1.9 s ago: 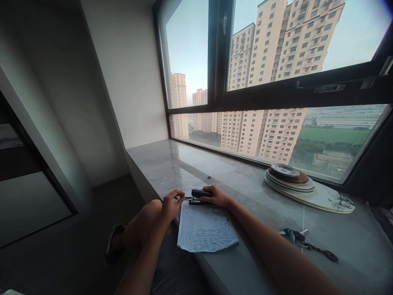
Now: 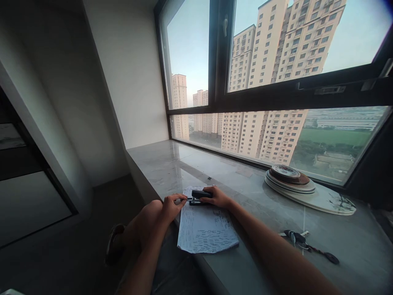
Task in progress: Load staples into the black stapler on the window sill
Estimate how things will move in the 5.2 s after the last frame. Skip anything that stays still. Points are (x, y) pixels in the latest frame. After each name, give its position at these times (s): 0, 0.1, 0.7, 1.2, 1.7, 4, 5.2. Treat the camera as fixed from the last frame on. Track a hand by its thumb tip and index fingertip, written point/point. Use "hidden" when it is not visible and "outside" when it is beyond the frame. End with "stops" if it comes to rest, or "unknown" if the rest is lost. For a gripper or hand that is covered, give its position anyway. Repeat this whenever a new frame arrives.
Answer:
black stapler: (200, 197) (200, 197) (197, 194) (213, 194) (213, 194) (197, 199) (189, 193)
left hand: (186, 200)/(189, 199) (186, 200)/(187, 199) (189, 201)/(189, 189) (179, 197)/(179, 197) (181, 199)/(182, 201) (188, 204)/(185, 194) unknown
right hand: (201, 200)/(206, 200) (201, 200)/(206, 200) (196, 199)/(200, 198) (222, 181)/(220, 185) (216, 185)/(208, 178) (203, 190)/(198, 193) (194, 198)/(187, 190)

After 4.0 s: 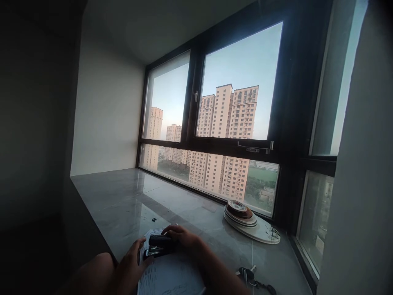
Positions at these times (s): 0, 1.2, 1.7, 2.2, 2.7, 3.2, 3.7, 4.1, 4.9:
black stapler: (160, 245) (153, 237) (152, 239) (155, 240) (158, 241) (165, 238) stops
small staple strip: hidden hidden hidden (135, 240) (148, 246) (186, 215) (184, 218) stops
small staple strip: (154, 220) (154, 220) (154, 220) (154, 220) (154, 220) (154, 220) (154, 220) (157, 220) (147, 234)
right hand: (169, 232)/(162, 236) (157, 243)/(151, 233) (160, 238)/(151, 236) unknown

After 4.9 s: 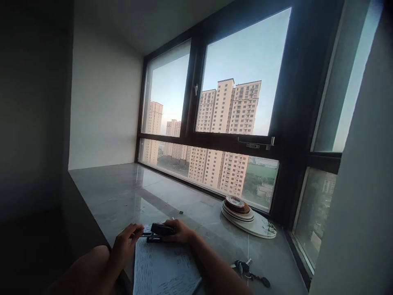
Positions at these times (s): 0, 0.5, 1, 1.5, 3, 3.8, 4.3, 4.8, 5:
black stapler: (161, 233) (159, 235) (160, 234) (160, 234) (160, 234) (174, 232) (134, 245) stops
left hand: (143, 232)/(143, 231) (144, 236)/(145, 234) (144, 237)/(145, 236) (144, 237)/(145, 234) (144, 240)/(146, 228) (140, 240)/(142, 231) (139, 239)/(142, 233) (116, 230)/(117, 228) (114, 232)/(115, 228)
right hand: (163, 244)/(161, 233) (163, 245)/(162, 235) (164, 245)/(162, 235) (164, 244)/(161, 233) (162, 243)/(160, 234) (178, 226)/(175, 229) (177, 222)/(174, 213) (158, 220)/(155, 212) (150, 224)/(147, 213)

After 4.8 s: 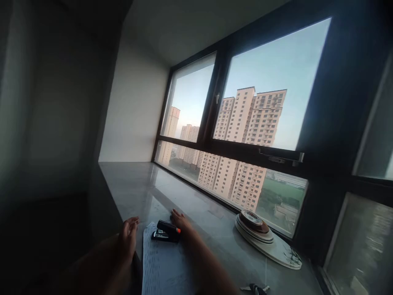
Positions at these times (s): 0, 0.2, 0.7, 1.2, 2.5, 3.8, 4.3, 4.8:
black stapler: (166, 232) (166, 232) (166, 232) (177, 234) (167, 234) (173, 235) (161, 227) (157, 231)
left hand: (137, 221)/(137, 219) (135, 222)/(135, 219) (157, 235)/(161, 231) (158, 232)/(160, 227) (154, 226)/(160, 223) (157, 225)/(159, 230) (145, 222)/(149, 221) (145, 226)/(146, 224)
right hand: (172, 219)/(170, 211) (165, 222)/(163, 211) (183, 227)/(176, 217) (176, 250)/(175, 240) (171, 249)/(170, 238) (185, 234)/(177, 228) (169, 236)/(160, 225) (167, 235)/(157, 231)

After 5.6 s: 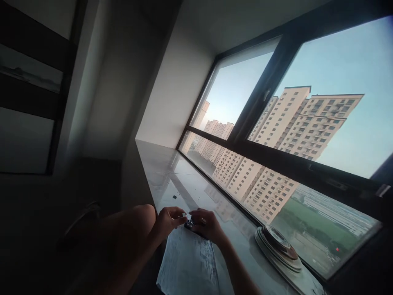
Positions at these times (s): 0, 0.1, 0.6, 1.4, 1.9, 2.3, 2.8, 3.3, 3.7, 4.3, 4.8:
small staple strip: (174, 197) (174, 197) (176, 196) hidden hidden (174, 203) (178, 207) (180, 214) (181, 215) hidden hidden
small staple strip: (185, 216) (187, 217) (209, 214) hidden hidden (207, 213) stops
left hand: (188, 218)/(186, 215) (190, 220)/(189, 217) (177, 196)/(180, 196) (171, 200)/(174, 197) (170, 201)/(173, 201) (174, 205)/(177, 202) (177, 210)/(180, 207) (182, 216)/(185, 216) (181, 215)/(184, 215) (178, 217)/(183, 214) (181, 222)/(185, 208)
right hand: (191, 227)/(190, 215) (185, 232)/(183, 220) (213, 213)/(209, 214) (213, 219)/(209, 218) (212, 218)/(207, 214) (198, 231)/(194, 217) (197, 230)/(193, 219) (198, 231)/(195, 218) (198, 231)/(195, 218) (196, 231)/(193, 220) (189, 229)/(187, 219)

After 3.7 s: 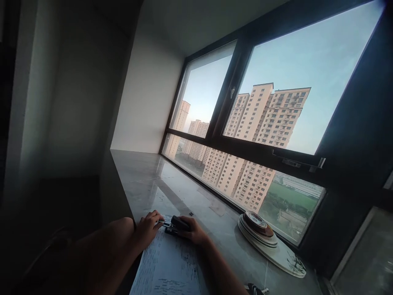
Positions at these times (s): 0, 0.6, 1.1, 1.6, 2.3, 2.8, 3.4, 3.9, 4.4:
black stapler: (178, 226) (175, 228) (169, 227) (175, 225) (189, 233) (169, 227) (169, 227) (169, 227) (172, 228)
handwritten paper sheets: (168, 262) (168, 262) (168, 262) (168, 262) (190, 280) (162, 258) stops
left hand: (161, 222)/(164, 222) (158, 225)/(163, 221) (161, 229)/(165, 214) (159, 229)/(163, 218) (150, 221)/(153, 220) (150, 222)/(153, 224) (138, 216)/(139, 218) (153, 226)/(156, 223) (159, 233)/(164, 222)
right hand: (178, 235)/(174, 222) (175, 235)/(172, 224) (168, 235)/(166, 225) (176, 232)/(173, 222) (195, 243)/(187, 230) (192, 225)/(190, 214) (168, 211)/(168, 203) (177, 216)/(173, 210) (176, 236)/(175, 225)

